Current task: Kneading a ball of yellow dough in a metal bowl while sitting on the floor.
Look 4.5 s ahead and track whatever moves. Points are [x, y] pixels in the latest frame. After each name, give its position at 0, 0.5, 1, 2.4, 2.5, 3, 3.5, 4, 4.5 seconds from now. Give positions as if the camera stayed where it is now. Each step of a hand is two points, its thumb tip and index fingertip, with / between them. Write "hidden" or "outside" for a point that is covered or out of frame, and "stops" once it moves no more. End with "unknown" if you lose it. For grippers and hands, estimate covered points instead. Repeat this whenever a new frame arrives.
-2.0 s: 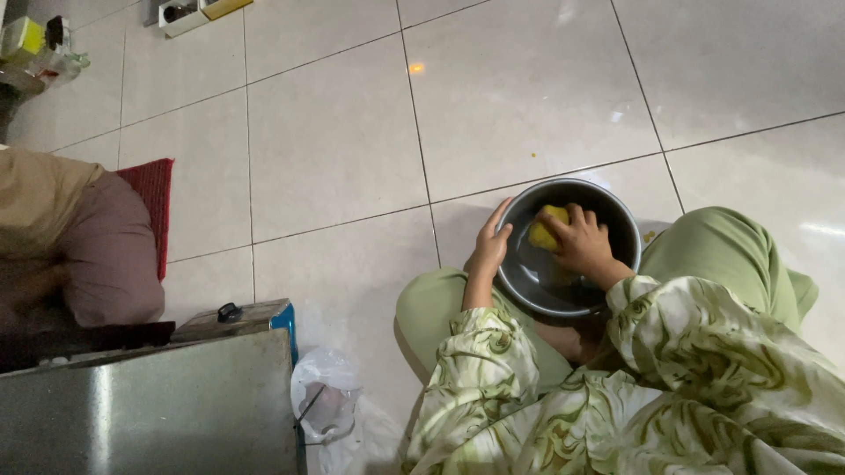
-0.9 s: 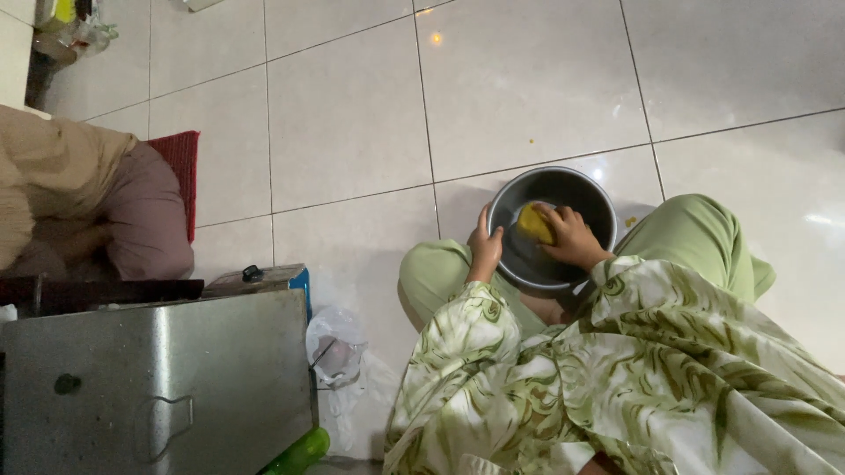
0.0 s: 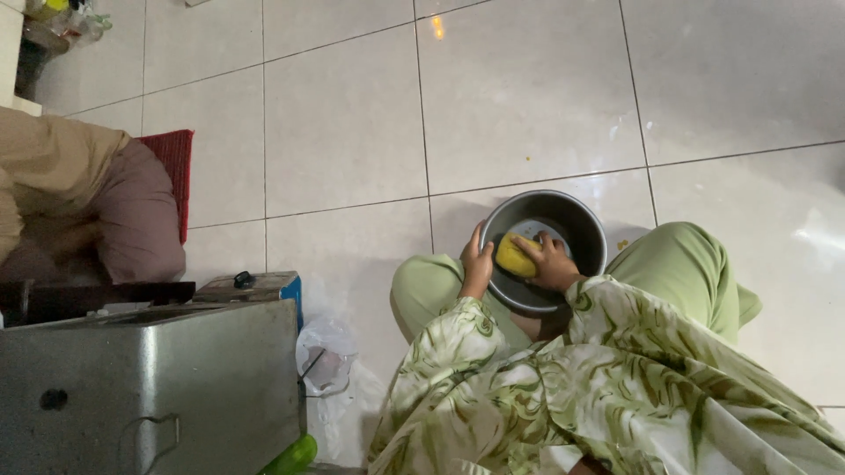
yellow dough ball: [519, 255] [520, 244] [546, 248] [551, 236] [547, 239] [535, 242] [547, 256] [551, 251] [535, 255]
left hand: [492, 243]/[483, 221] [494, 243]/[474, 216] [518, 260]/[547, 229] [552, 252]/[547, 219] [538, 261]/[540, 220] [547, 263]/[557, 222] [541, 280]/[557, 233] [543, 272]/[552, 232] [528, 279]/[527, 235]
right hand: [530, 281]/[517, 237] [540, 270]/[522, 237] [582, 258]/[572, 243] [635, 254]/[626, 246] [633, 252]/[624, 244] [632, 251]/[623, 243] [627, 251]/[618, 243] [628, 254]/[619, 245] [543, 270]/[540, 234]

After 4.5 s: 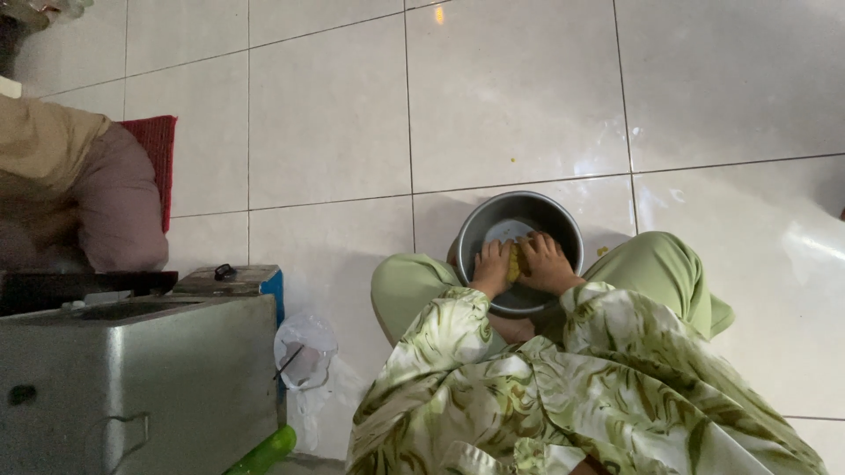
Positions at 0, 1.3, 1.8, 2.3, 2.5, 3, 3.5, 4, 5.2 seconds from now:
left hand: [507, 283]/[508, 239] [498, 269]/[507, 236] [503, 264]/[508, 227] [501, 261]/[507, 226] [507, 280]/[514, 239] [508, 272]/[511, 236] [507, 277]/[514, 237] [512, 273]/[512, 235] [501, 268]/[512, 233]

